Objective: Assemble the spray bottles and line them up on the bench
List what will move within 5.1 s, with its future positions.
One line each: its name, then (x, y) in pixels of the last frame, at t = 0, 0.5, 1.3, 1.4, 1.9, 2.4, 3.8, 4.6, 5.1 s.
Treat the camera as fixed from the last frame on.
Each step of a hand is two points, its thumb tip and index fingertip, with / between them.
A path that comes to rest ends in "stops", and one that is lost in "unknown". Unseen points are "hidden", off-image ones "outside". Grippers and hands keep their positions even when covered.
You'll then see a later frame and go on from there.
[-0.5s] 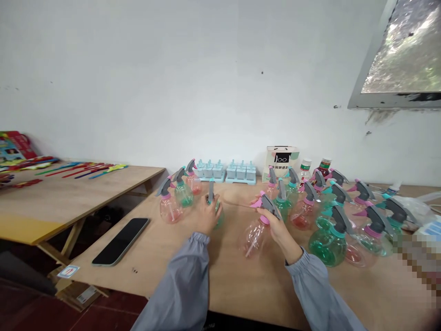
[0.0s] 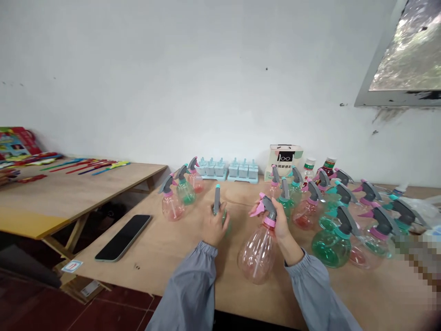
pink spray bottle: (259, 245) (258, 244) (254, 241) (254, 240) (281, 251) (296, 234) stops
green spray bottle: (220, 214) (221, 214) (221, 214) (221, 214) (222, 215) (223, 216) (257, 233) (248, 250) (247, 249)
pink spray bottle: (172, 202) (172, 202) (172, 202) (172, 202) (172, 202) (172, 202) (173, 201) (216, 213) (216, 213)
left hand: (227, 212)/(227, 203) (227, 212)/(227, 203) (227, 212)/(228, 203) (227, 212)/(228, 203) (228, 212)/(229, 200) (229, 213)/(230, 200) (184, 199)/(170, 195) (220, 212)/(216, 210) (220, 212)/(216, 208)
right hand: (272, 197)/(258, 202) (270, 198)/(259, 204) (266, 200)/(260, 205) (266, 200)/(261, 203) (280, 217)/(283, 207) (292, 217)/(312, 208) (254, 213)/(252, 205) (259, 212)/(253, 220) (260, 210)/(253, 222)

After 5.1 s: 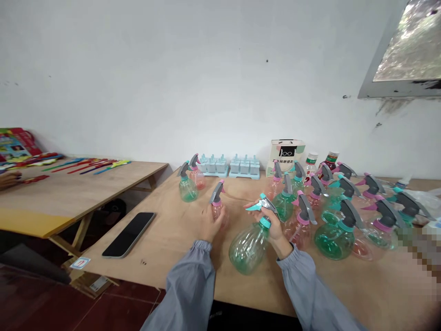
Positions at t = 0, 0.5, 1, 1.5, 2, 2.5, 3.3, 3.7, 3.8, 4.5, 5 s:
green spray bottle: (250, 243) (249, 234) (253, 227) (253, 215) (252, 191) (253, 187) (252, 183) stops
pink spray bottle: (218, 209) (218, 209) (219, 209) (219, 209) (218, 209) (219, 209) (251, 223) (250, 235) (251, 239) (247, 237) (248, 237)
green spray bottle: (187, 186) (187, 186) (187, 186) (187, 186) (187, 186) (187, 186) (187, 186) (189, 187) (195, 191) (217, 204) (217, 204)
left hand: (222, 207)/(218, 204) (222, 207)/(218, 204) (223, 207)/(219, 205) (222, 207)/(218, 206) (223, 208)/(218, 206) (223, 208)/(220, 205) (194, 190)/(183, 185) (195, 189)/(184, 185) (199, 193)/(188, 189) (219, 209)/(211, 199) (219, 209)/(211, 199)
right hand: (262, 204)/(255, 217) (269, 202)/(256, 210) (255, 204)/(257, 196) (242, 221)/(258, 206) (243, 196)/(260, 191) (245, 197)/(261, 191) (248, 209)/(248, 198) (257, 207)/(245, 204) (256, 207)/(244, 205) (251, 209)/(251, 211) (251, 210)/(250, 210)

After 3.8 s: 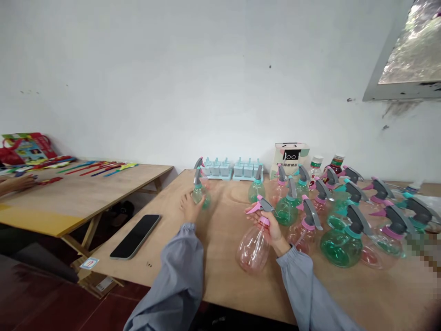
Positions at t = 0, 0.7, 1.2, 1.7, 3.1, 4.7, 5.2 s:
pink spray bottle: (254, 243) (250, 239) (251, 239) (248, 236) (260, 190) stops
green spray bottle: (199, 193) (221, 207) (221, 206) (221, 207) (228, 214) (246, 241) (246, 246)
pink spray bottle: (203, 177) (203, 177) (203, 177) (203, 177) (203, 177) (216, 208) (216, 208)
left hand: (203, 196)/(193, 191) (223, 211)/(215, 202) (223, 212)/(215, 202) (223, 211)/(214, 201) (235, 221)/(220, 208) (223, 212)/(222, 203) (223, 212)/(223, 203)
right hand: (260, 210)/(248, 208) (255, 212)/(255, 214) (255, 213)/(253, 213) (254, 211)/(254, 211) (230, 216)/(241, 197) (252, 200)/(248, 208) (247, 207)/(243, 212)

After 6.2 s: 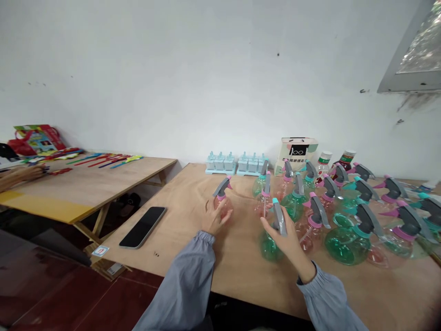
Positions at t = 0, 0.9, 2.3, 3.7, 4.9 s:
pink spray bottle: (222, 205) (227, 211) (227, 211) (234, 233) (230, 233)
left hand: (230, 210)/(227, 199) (234, 197)/(234, 186) (235, 197)/(231, 186) (239, 196)/(236, 202) (226, 193)/(226, 201)
right hand: (262, 218)/(268, 206) (270, 229)/(277, 221) (274, 232)/(275, 220) stops

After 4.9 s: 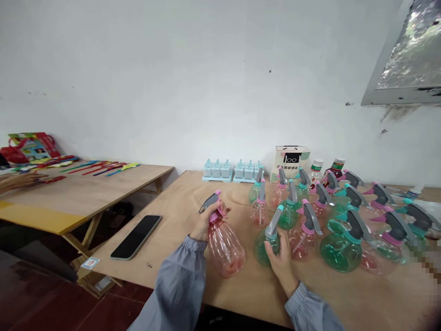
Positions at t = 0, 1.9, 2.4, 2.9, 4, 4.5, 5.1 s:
green spray bottle: (269, 244) (266, 239) (265, 238) (259, 240) (239, 247) (252, 248) (253, 246)
pink spray bottle: (225, 242) hidden hidden (202, 181) stops
right hand: (267, 240)/(271, 231) (262, 245)/(269, 229) (260, 247)/(269, 230) (253, 256)/(264, 230) (265, 229)/(268, 219) (267, 231)/(268, 223) (268, 231)/(266, 227)

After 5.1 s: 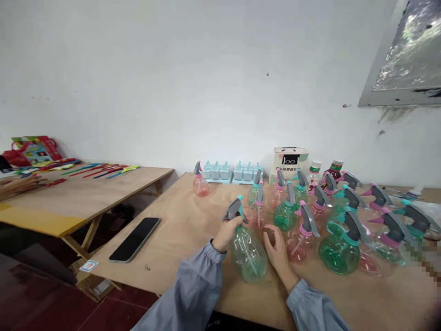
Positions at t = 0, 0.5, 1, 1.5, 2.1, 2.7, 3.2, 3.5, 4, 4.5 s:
pink spray bottle: (258, 211) (258, 211) (258, 211) (258, 211) (258, 211) (258, 211) (245, 217) (234, 221) (242, 227) (240, 235)
green spray bottle: (247, 246) (179, 220) (180, 207) (191, 191) stops
left hand: (245, 221)/(247, 216) (187, 199)/(186, 191) (188, 206)/(173, 199) (197, 193)/(184, 187) (214, 206)/(207, 197) (267, 203)/(258, 188) unknown
right hand: (266, 232)/(264, 228) (262, 233)/(260, 236) (264, 235)/(264, 229) (258, 240)/(258, 230) (253, 254)/(252, 241) (261, 247)/(266, 233) (272, 245)/(282, 237) (271, 250)/(275, 242) (271, 246)/(272, 238) (272, 243)/(271, 237)

